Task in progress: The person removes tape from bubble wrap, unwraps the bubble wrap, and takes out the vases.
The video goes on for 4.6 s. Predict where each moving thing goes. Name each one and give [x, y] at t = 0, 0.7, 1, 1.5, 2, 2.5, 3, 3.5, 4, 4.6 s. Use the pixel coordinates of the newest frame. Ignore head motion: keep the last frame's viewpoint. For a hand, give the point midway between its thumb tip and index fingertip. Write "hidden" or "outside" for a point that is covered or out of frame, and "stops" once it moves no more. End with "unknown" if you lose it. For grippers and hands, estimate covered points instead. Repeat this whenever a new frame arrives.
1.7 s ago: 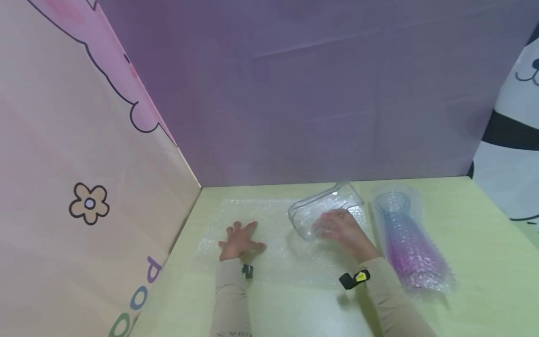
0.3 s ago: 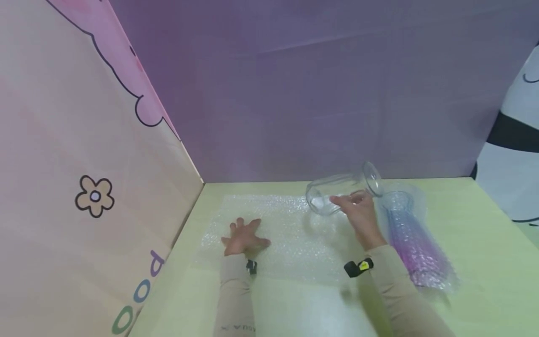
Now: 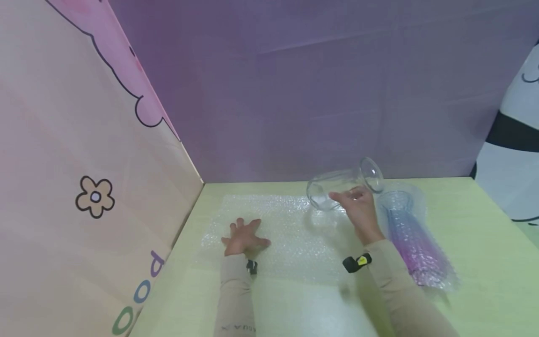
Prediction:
clear glass vase: [343, 186] [341, 178] [340, 176] [339, 173] [339, 173] [338, 173] [337, 172] [336, 174] [336, 175] [335, 179]
right hand: [340, 193] [336, 185] [334, 181] [334, 177] [333, 176] [332, 176] [331, 176] [331, 177] [333, 177] [335, 181]

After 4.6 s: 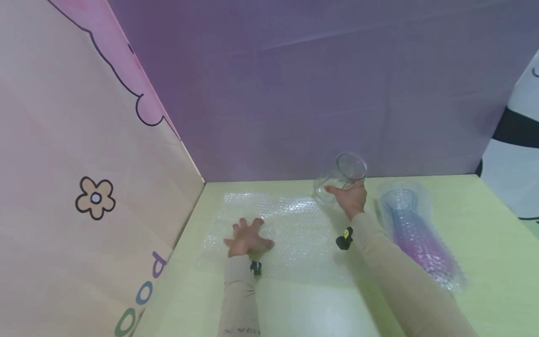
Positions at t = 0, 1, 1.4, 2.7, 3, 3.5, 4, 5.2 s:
clear glass vase: [339, 178] [337, 176] [335, 175] [329, 174] stops

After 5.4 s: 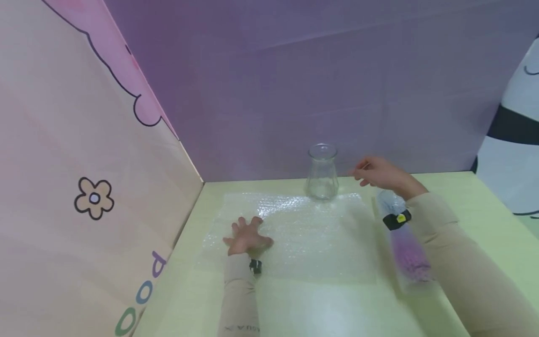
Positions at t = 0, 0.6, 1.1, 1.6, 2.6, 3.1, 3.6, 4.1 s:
left hand: [268, 230] [268, 229] [268, 230] [267, 229] [328, 217] [422, 250] [438, 250] [436, 254]
right hand: [352, 173] [396, 185] [429, 194] [435, 206] [427, 223] [424, 223] stops

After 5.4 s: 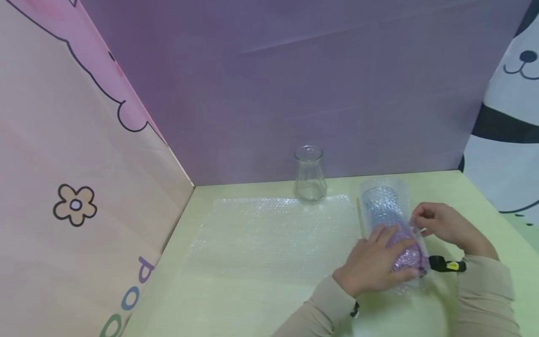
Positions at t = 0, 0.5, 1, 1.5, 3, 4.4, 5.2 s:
right hand: [412, 220] [414, 219] [412, 219] [405, 218] [401, 219] [416, 215] [427, 213]

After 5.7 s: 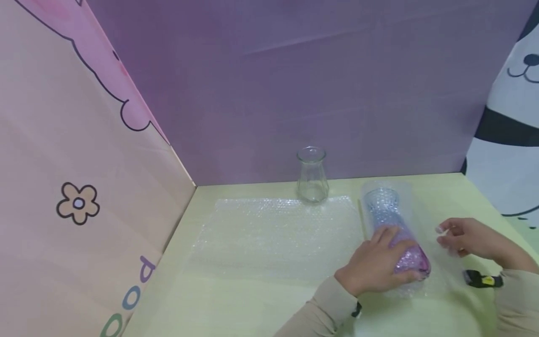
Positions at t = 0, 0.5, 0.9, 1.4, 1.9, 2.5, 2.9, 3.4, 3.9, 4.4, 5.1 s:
bubble wrap sheet: [406, 236] [409, 239] [408, 239] [406, 238] [402, 239] [396, 238] [393, 238] [391, 238] [385, 238] [380, 240] [374, 243]
left hand: [421, 259] [419, 258] [419, 259] [417, 269] [408, 263] [399, 258] [383, 224] [397, 229] [380, 231] [348, 216] [324, 224]
right hand: [438, 234] [451, 248] [450, 230] [427, 217] [415, 228] [400, 225] [394, 223] [390, 224] [389, 223] [393, 224] [401, 226]

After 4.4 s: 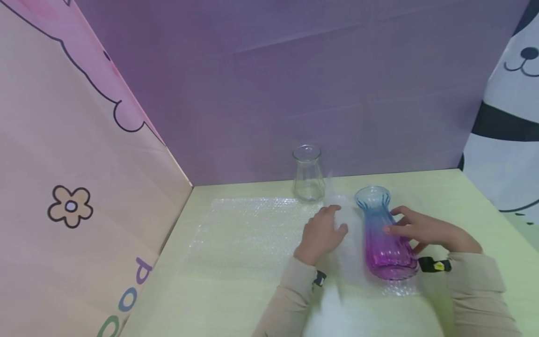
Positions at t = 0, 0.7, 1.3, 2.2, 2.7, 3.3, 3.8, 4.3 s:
blue and purple glass vase: [385, 235] [391, 236] [392, 236] [394, 235] [396, 236] [398, 236] [395, 235] [392, 235]
left hand: [344, 215] [320, 223] [317, 234] [321, 234] [321, 238] [325, 239] [327, 239] [328, 233]
right hand: [389, 222] [397, 224] [402, 224] [397, 223] [397, 225] [404, 222] [398, 220] [391, 219]

